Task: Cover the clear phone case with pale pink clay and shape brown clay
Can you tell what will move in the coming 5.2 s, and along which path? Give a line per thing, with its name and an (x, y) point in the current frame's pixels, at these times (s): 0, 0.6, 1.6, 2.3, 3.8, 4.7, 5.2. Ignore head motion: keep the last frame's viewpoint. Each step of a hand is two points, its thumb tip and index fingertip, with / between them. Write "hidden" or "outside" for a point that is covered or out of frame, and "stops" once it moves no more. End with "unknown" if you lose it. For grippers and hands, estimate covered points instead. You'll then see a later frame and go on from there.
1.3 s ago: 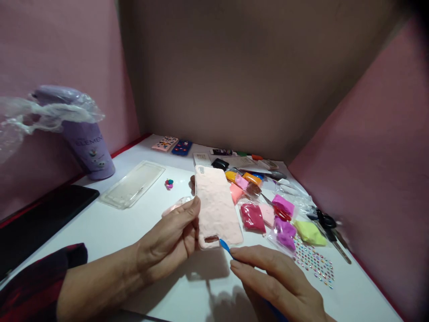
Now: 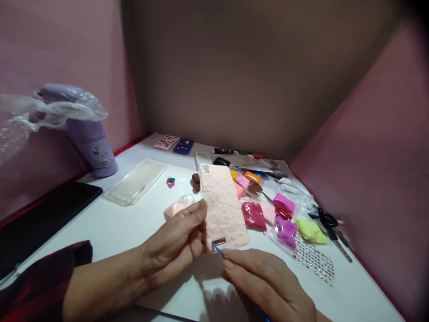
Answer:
blue sculpting tool: (244, 288) (254, 282) (258, 276) (254, 277) (258, 283) (266, 271) (264, 284)
right hand: (249, 298)/(229, 268) (237, 270)/(232, 261) (238, 265)/(233, 257) (236, 267)/(230, 260) (242, 270)/(233, 266) (249, 258)/(243, 259) (250, 266)/(238, 266)

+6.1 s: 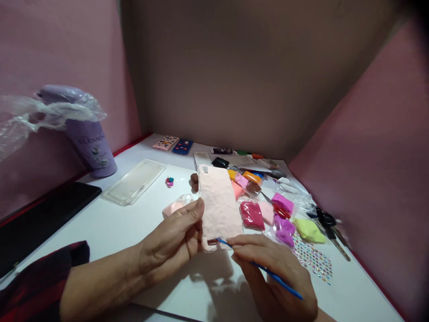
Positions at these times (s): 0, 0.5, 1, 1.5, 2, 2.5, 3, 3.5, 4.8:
blue sculpting tool: (258, 267) (259, 265) (267, 273) (253, 282) (257, 280) (257, 282) (259, 281) (266, 280) (269, 282)
right hand: (245, 256)/(235, 255) (246, 253)/(239, 252) (250, 256)/(239, 256) (250, 279)/(230, 268) (250, 279)/(230, 269) (248, 277)/(231, 270) (247, 270)/(231, 266) (254, 269)/(239, 266) (253, 272)/(244, 269)

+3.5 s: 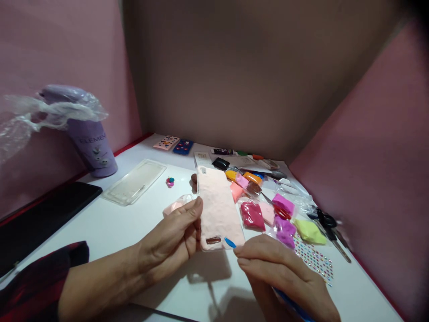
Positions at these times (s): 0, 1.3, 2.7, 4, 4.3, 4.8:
phone case covered in pale pink clay: (219, 207) (217, 203) (222, 201) (231, 200) (239, 199) (239, 201)
blue sculpting tool: (267, 281) (270, 283) hidden hidden (232, 239) (232, 239)
left hand: (206, 197)/(219, 192) (205, 197)/(218, 195) (210, 198)/(225, 202) (224, 195)/(224, 187) (235, 199)/(233, 190) (232, 193)/(229, 190)
right hand: (255, 270)/(240, 267) (254, 273)/(246, 269) (256, 227)/(245, 209) (244, 186)/(243, 197) (251, 190)/(249, 196) (251, 194)/(249, 198)

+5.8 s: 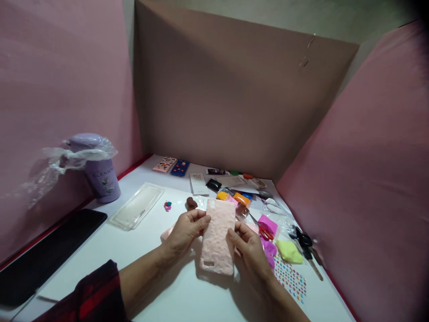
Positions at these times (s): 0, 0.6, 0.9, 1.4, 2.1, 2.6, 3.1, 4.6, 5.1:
phone case covered in pale pink clay: (219, 236) (214, 243) (216, 242) (215, 235) (176, 197) (202, 249) (208, 256) stops
left hand: (213, 215)/(211, 221) (205, 211)/(207, 221) (206, 213)/(209, 222) (206, 213)/(215, 212) (159, 178)/(171, 176) (207, 216)/(206, 224) (207, 227)/(208, 215) (194, 225)/(202, 216) (198, 225)/(202, 218)
right hand: (228, 229)/(229, 233) (226, 232)/(227, 235) (227, 230)/(227, 234) (230, 226)/(227, 229) (241, 225)/(236, 225) (264, 214)/(261, 216) (254, 229)/(254, 235) (224, 243)/(222, 247) (222, 244)/(219, 248)

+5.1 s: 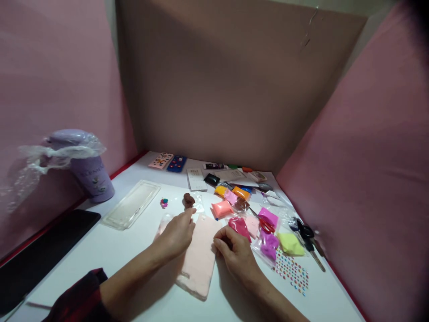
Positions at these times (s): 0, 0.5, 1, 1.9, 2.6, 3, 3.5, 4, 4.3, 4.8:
phone case covered in pale pink clay: (200, 255) (200, 258) (199, 265) (198, 264) (199, 270) (201, 269) (199, 270) (201, 269) (205, 278) (204, 280)
left hand: (195, 222)/(199, 214) (212, 224)/(212, 227) (217, 235)/(224, 230) (217, 237)/(225, 227) (220, 246)/(226, 239) (221, 246)/(225, 239) (220, 245)/(224, 243) (220, 241)/(224, 239) (222, 238)/(219, 240) (220, 237)/(219, 239)
right hand: (219, 240)/(217, 245) (221, 235)/(221, 241) (223, 227)/(220, 230) (228, 240)/(218, 228) (225, 232)/(223, 230) (226, 231)/(223, 231) (223, 236)/(222, 230) (227, 226)/(226, 232) (225, 230)/(225, 237) (226, 231)/(226, 236)

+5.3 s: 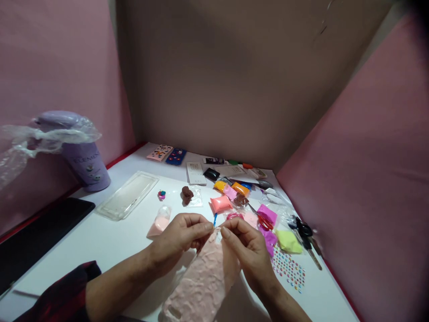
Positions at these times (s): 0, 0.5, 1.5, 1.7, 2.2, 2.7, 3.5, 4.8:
left hand: (218, 227)/(214, 239) (217, 227)/(215, 239) (222, 231)/(219, 228) stops

